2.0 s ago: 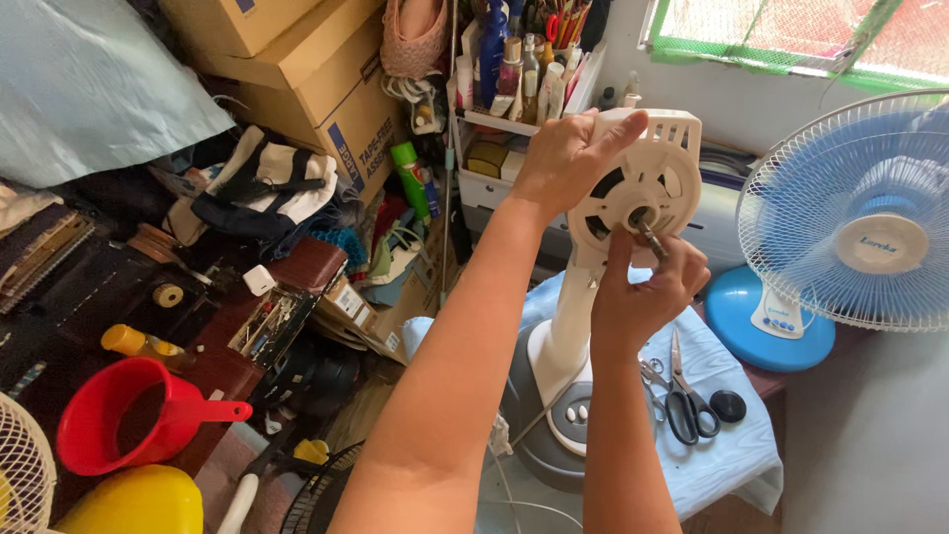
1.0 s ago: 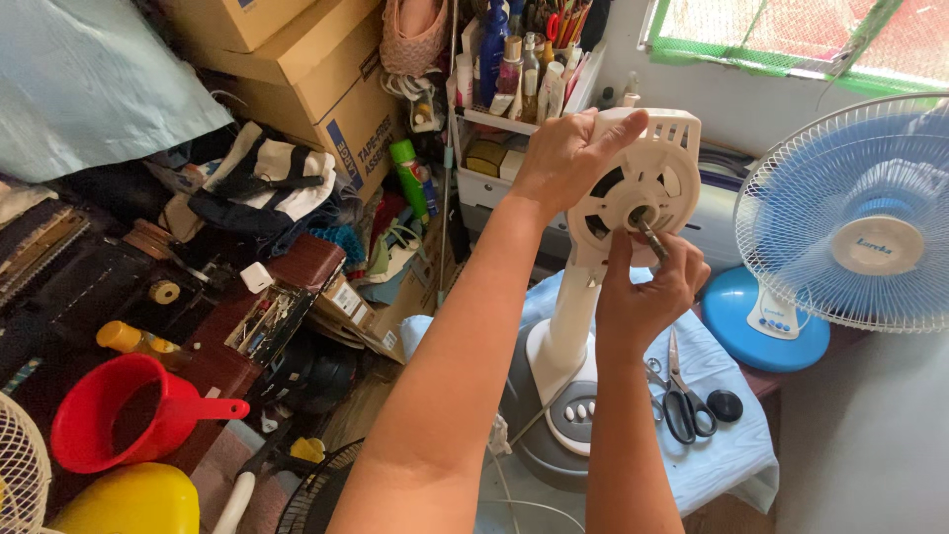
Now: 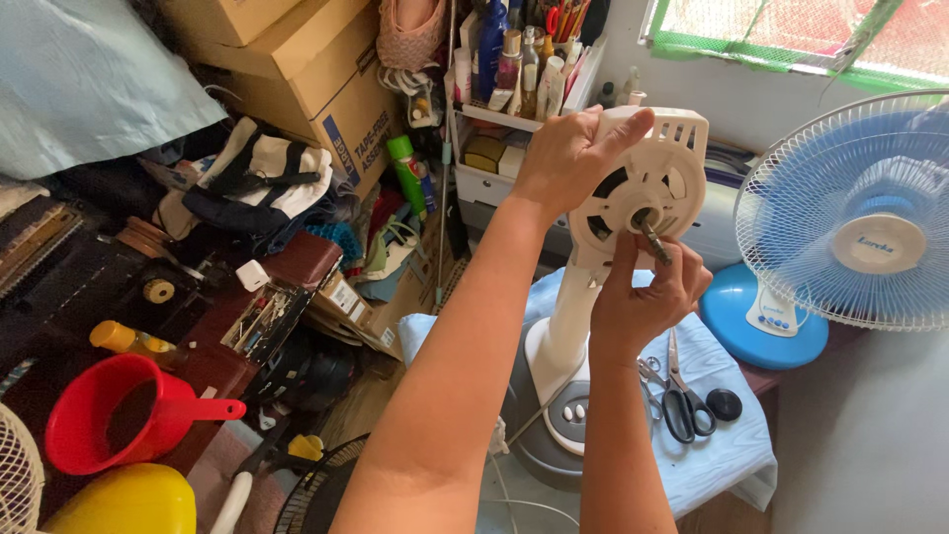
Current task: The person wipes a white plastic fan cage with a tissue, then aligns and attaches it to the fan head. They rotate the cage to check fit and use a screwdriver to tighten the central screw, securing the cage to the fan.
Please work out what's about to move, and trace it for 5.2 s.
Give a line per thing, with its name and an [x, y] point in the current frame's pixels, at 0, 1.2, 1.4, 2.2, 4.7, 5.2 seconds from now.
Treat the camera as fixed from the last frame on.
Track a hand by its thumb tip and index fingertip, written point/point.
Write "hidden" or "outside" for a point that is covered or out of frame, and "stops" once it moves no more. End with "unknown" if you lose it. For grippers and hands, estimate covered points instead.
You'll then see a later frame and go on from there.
large black-handled scissors: [678, 392] [678, 392] [678, 392] [678, 392] [677, 378] [671, 371]
right hand: [622, 234]/[635, 236] [620, 239]/[631, 237] [619, 239]/[631, 239] [619, 234]/[635, 238] [686, 385]/[676, 366] [681, 396]/[659, 358]

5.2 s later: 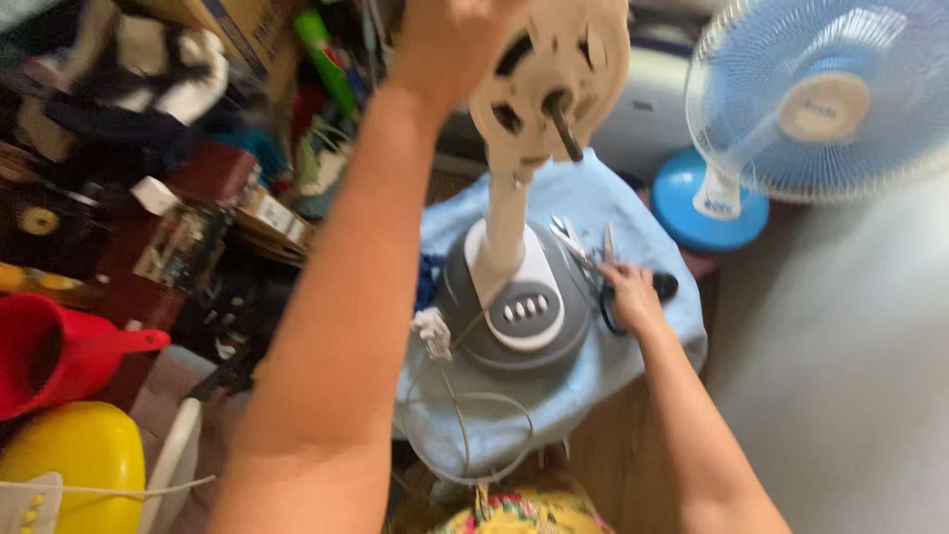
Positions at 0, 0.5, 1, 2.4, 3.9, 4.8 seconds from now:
large black-handled scissors: [611, 277] [609, 289] [647, 311] [587, 246] [572, 204] [585, 214]
left hand: [501, 14]/outside outside/[520, 38] outside/[528, 18] [528, 4]/[518, 1] outside/[524, 24] outside/[523, 35]
right hand: [623, 301]/[603, 267] [626, 315]/[610, 274] [627, 316]/[634, 286] [600, 274]/[581, 215] [549, 224]/[559, 191] [593, 206]/[595, 206]

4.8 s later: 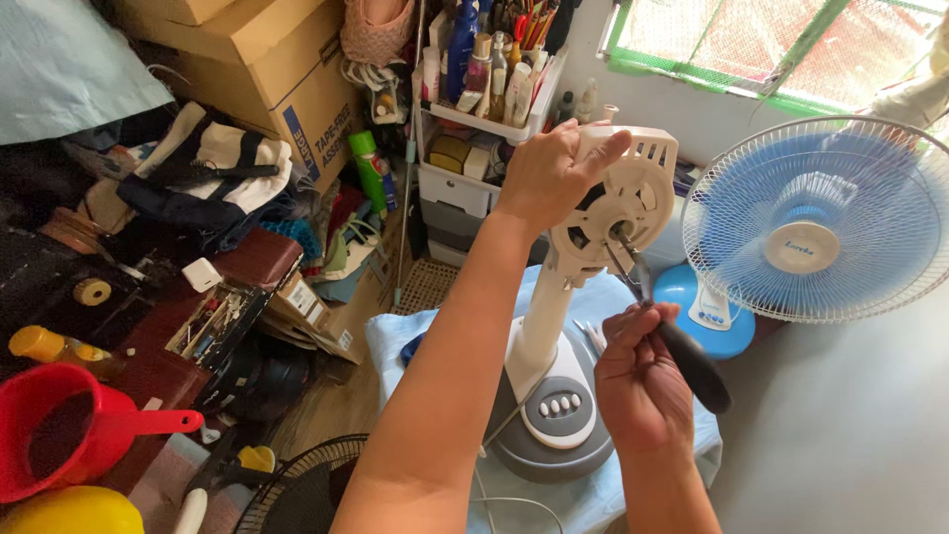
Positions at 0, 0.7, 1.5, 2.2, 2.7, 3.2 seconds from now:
large black-handled scissors: [652, 316] [625, 326] [677, 312] [675, 303] [628, 285] [605, 342]
left hand: [628, 141]/[599, 162] [624, 139]/[605, 139] stops
right hand: [665, 309]/[670, 311] [652, 321]/[631, 330] [646, 327]/[650, 306] [674, 285]/[649, 308] [642, 314]/[628, 315] [616, 337]/[586, 316]

